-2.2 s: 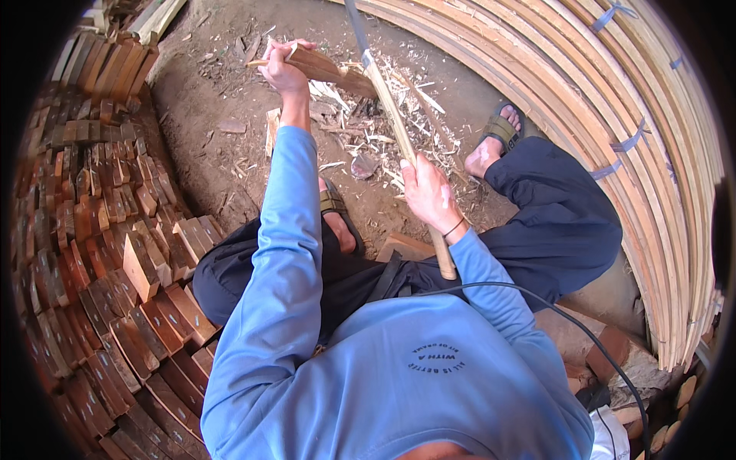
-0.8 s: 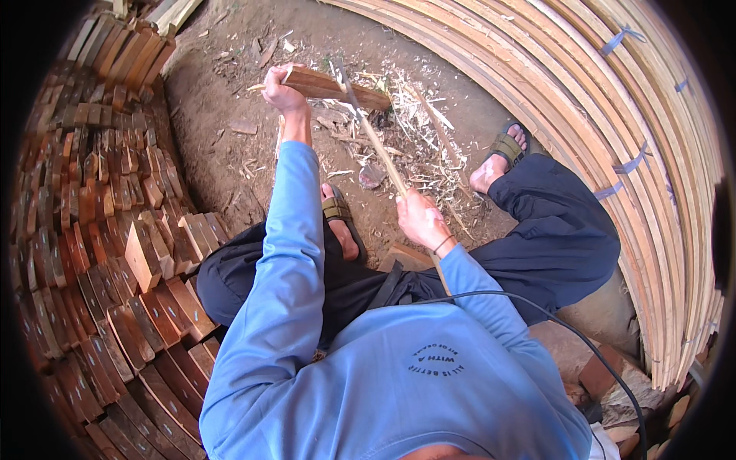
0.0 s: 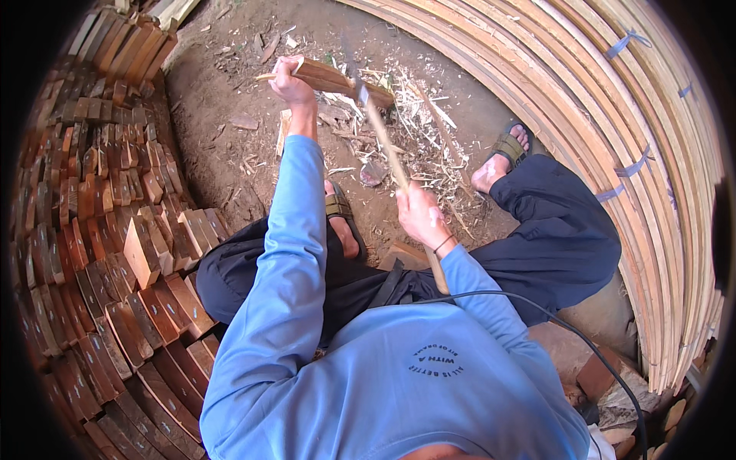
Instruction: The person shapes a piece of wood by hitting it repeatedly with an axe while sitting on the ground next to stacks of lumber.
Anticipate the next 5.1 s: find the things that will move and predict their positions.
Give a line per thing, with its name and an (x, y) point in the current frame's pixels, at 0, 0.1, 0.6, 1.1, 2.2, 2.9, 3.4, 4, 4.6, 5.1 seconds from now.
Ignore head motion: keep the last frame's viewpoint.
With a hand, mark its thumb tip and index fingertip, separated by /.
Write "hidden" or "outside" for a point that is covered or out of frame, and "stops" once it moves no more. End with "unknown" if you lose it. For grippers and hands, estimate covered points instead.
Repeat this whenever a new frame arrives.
long-handled axe with wooden handle: (391, 155) (392, 167) (390, 167) (391, 138) (388, 139) (387, 171) (386, 166) (383, 162) (384, 165) (390, 140)
right hand: (399, 191)/(407, 195) (398, 190)/(407, 194) (397, 191)/(406, 194) (396, 188)/(404, 192) (394, 188)/(401, 189) (393, 192)/(402, 199) (387, 184)/(395, 194) stops

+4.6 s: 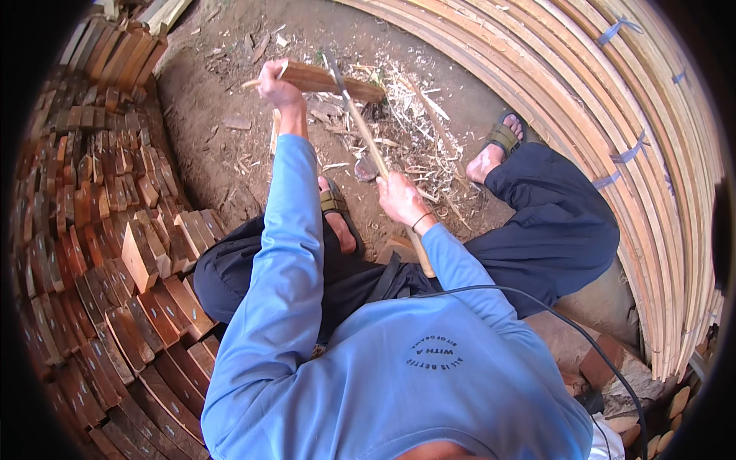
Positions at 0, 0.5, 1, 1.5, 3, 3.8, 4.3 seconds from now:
long-handled axe with wooden handle: (377, 158) (382, 133) (373, 141) (377, 159) (375, 149) (372, 156) (375, 128)

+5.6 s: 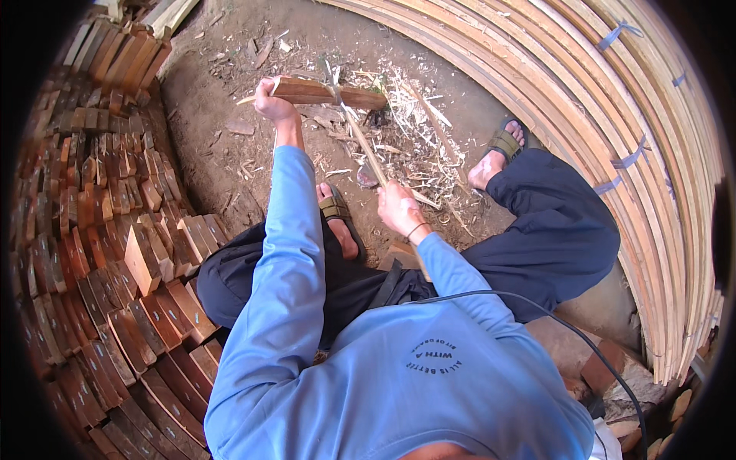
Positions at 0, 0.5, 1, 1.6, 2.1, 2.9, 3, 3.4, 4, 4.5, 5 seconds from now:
long-handled axe with wooden handle: (375, 166) (376, 143) (372, 155) (380, 141) (374, 163) (380, 157) (374, 165) (383, 143) (391, 132) (386, 139) (380, 159)
left hand: (263, 85)/(273, 83) (264, 86)/(270, 87) (264, 83)/(272, 85) (263, 82)/(274, 82) (265, 87)/(272, 89) (263, 87)/(273, 86) (263, 87)/(272, 87) (266, 82)/(279, 80) (282, 74)/(289, 79) (279, 73)/(291, 78) (284, 68)/(294, 73)
right hand: (378, 187)/(387, 193) (378, 185)/(387, 191) (378, 180)/(387, 185) (378, 176)/(387, 184) (378, 186)/(387, 191) (376, 183)/(384, 187) (375, 188)/(385, 193) (382, 162)/(391, 170) (392, 165)/(401, 171) (393, 168)/(403, 175) (382, 180)/(391, 186)

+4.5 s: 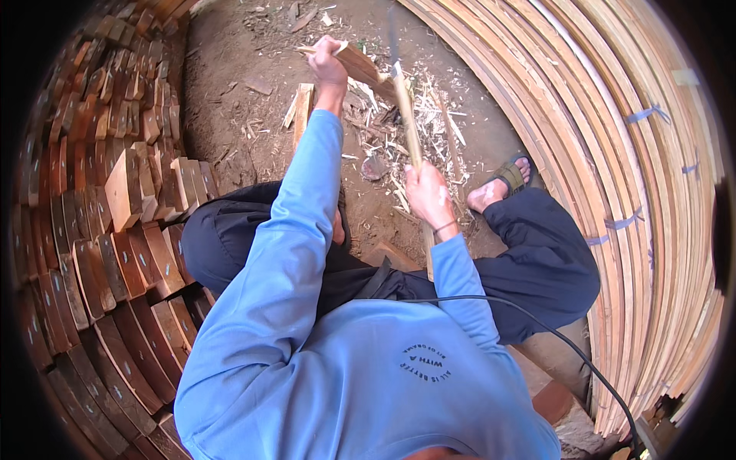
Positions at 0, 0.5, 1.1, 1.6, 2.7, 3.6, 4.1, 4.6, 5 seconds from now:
long-handled axe with wooden handle: (412, 138) (399, 155) (394, 157) (400, 157) (609, 135) (595, 131) (594, 128) (578, 127) (533, 127)
brown wood piece with carved notch: (370, 75) (375, 73) (373, 74) (369, 74) (406, 48) (414, 43) (410, 47) (396, 49) (372, 66)
left hand: (331, 40)/(340, 49) (338, 37)/(345, 45) (329, 39)/(336, 48) (327, 41)/(337, 47) outside outside (424, 5)/outside (400, 2)/outside (350, 8)/(342, 11)
right hand: (411, 168)/(416, 177) (394, 175)/(401, 185) (390, 183)/(397, 192) (391, 183)/(398, 191) (600, 125)/(602, 142) (588, 109)/(583, 126) (582, 109)/(579, 127) (566, 113)/(565, 132) (516, 130)/(521, 149)

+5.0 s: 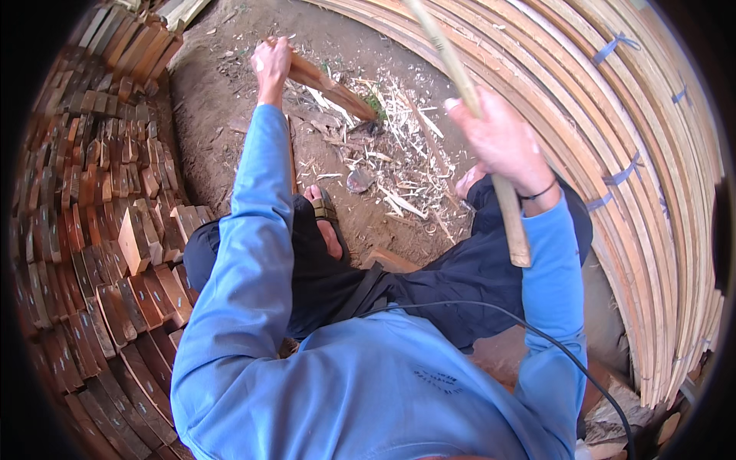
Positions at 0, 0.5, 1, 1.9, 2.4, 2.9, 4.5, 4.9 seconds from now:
long-handled axe with wooden handle: (469, 98) (368, 156) (368, 164) (369, 144) (362, 170) (363, 177) (367, 159) (369, 145)
brown wood piece with carved notch: (325, 86) (320, 101) stops
left hand: (287, 40)/(284, 43) (264, 68)/(264, 75) (280, 68)/(274, 77) (275, 75)/(272, 85) stops
right hand: (450, 107)/(464, 125) (370, 177)/(379, 184) (370, 183)/(378, 196) (370, 177)/(377, 191) (366, 184)/(373, 193) (364, 190)/(372, 200) (368, 182)/(378, 192) (370, 176)/(381, 187)

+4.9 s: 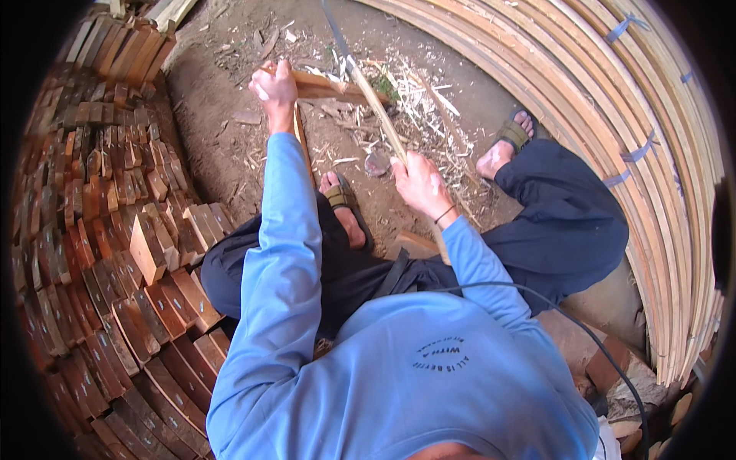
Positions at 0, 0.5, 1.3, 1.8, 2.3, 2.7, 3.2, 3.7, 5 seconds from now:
long-handled axe with wooden handle: (389, 130) (385, 154) (389, 155) (392, 126) (389, 151) (383, 131) (385, 145) (382, 160) (385, 129)

